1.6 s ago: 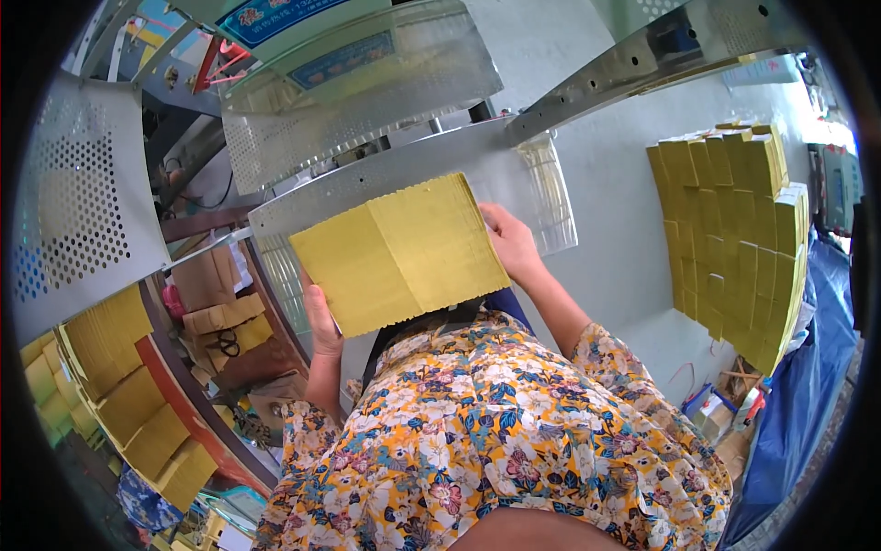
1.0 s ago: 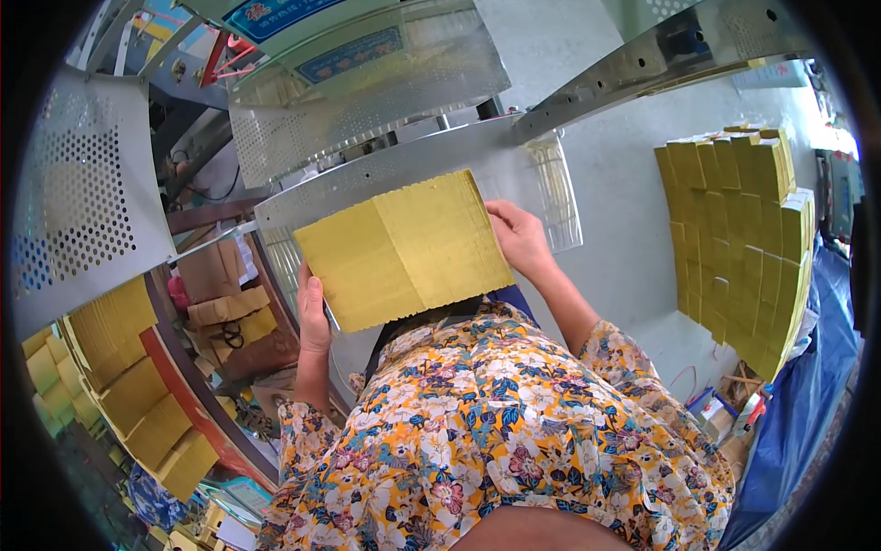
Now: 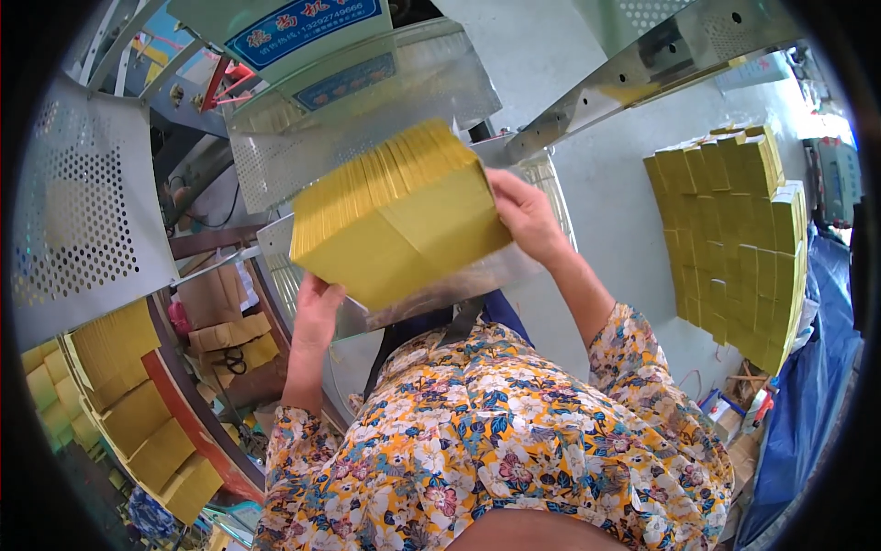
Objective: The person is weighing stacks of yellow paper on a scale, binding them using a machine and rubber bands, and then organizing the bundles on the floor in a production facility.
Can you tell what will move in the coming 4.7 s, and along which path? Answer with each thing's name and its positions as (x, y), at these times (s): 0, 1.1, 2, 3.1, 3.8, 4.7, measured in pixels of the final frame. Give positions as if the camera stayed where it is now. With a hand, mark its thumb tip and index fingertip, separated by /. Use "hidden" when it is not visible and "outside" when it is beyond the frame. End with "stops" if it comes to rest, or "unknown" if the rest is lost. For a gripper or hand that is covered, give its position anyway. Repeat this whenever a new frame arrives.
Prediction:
stack of yellow paper: (398, 218) (436, 163) (488, 145) (406, 194) (412, 213) (417, 208)
left hand: (342, 281)/(332, 248) (403, 225)/(388, 202) (420, 220)/(381, 174) (326, 219)/(338, 202) (316, 226)/(343, 217) (331, 219)/(354, 200)
right hand: (492, 198)/(475, 180) (544, 201)/(537, 173) (374, 176)/(360, 99) (488, 195)/(499, 186) (495, 175)/(483, 175) (498, 171)/(479, 155)

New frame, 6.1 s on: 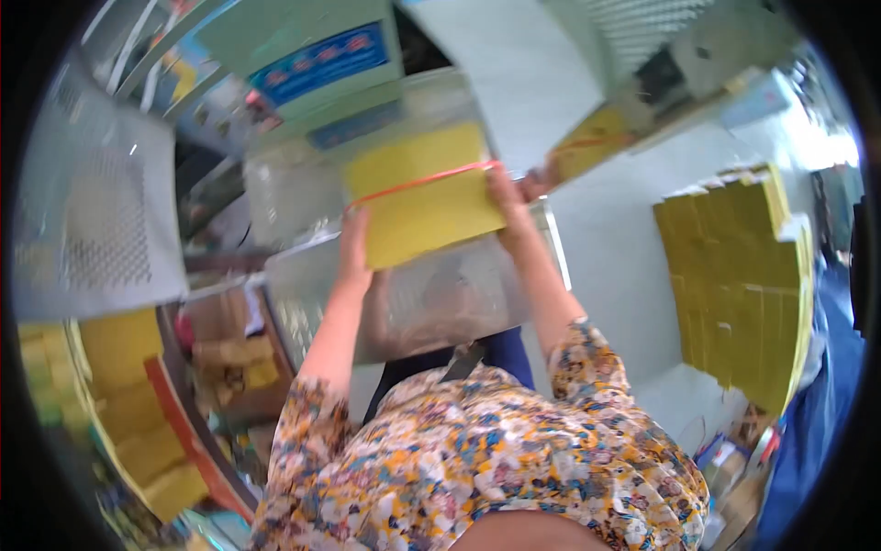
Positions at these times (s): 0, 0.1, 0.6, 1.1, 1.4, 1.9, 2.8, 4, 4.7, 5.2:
stack of yellow paper: (424, 196) (397, 204) (392, 208) (392, 276) (396, 276) (395, 277) (443, 367) (756, 188) (780, 177) (778, 188)
left hand: (375, 228)/(368, 206) (346, 224)/(359, 209) (331, 218)/(344, 202) (322, 299)/(341, 290) (322, 299)/(316, 285) (328, 298)/(322, 292) (420, 358)/(431, 341) (749, 140)/(748, 149) (773, 139)/(772, 152) (771, 151)/(770, 167)
right hand: (493, 174)/(482, 167) (462, 174)/(463, 164) (447, 181)/(440, 151) (462, 244)/(449, 224) (479, 248)/(473, 240) (467, 244)/(465, 242) (505, 346)/(498, 332) (767, 220)/(762, 213) (793, 203)/(788, 198) (790, 217)/(786, 215)

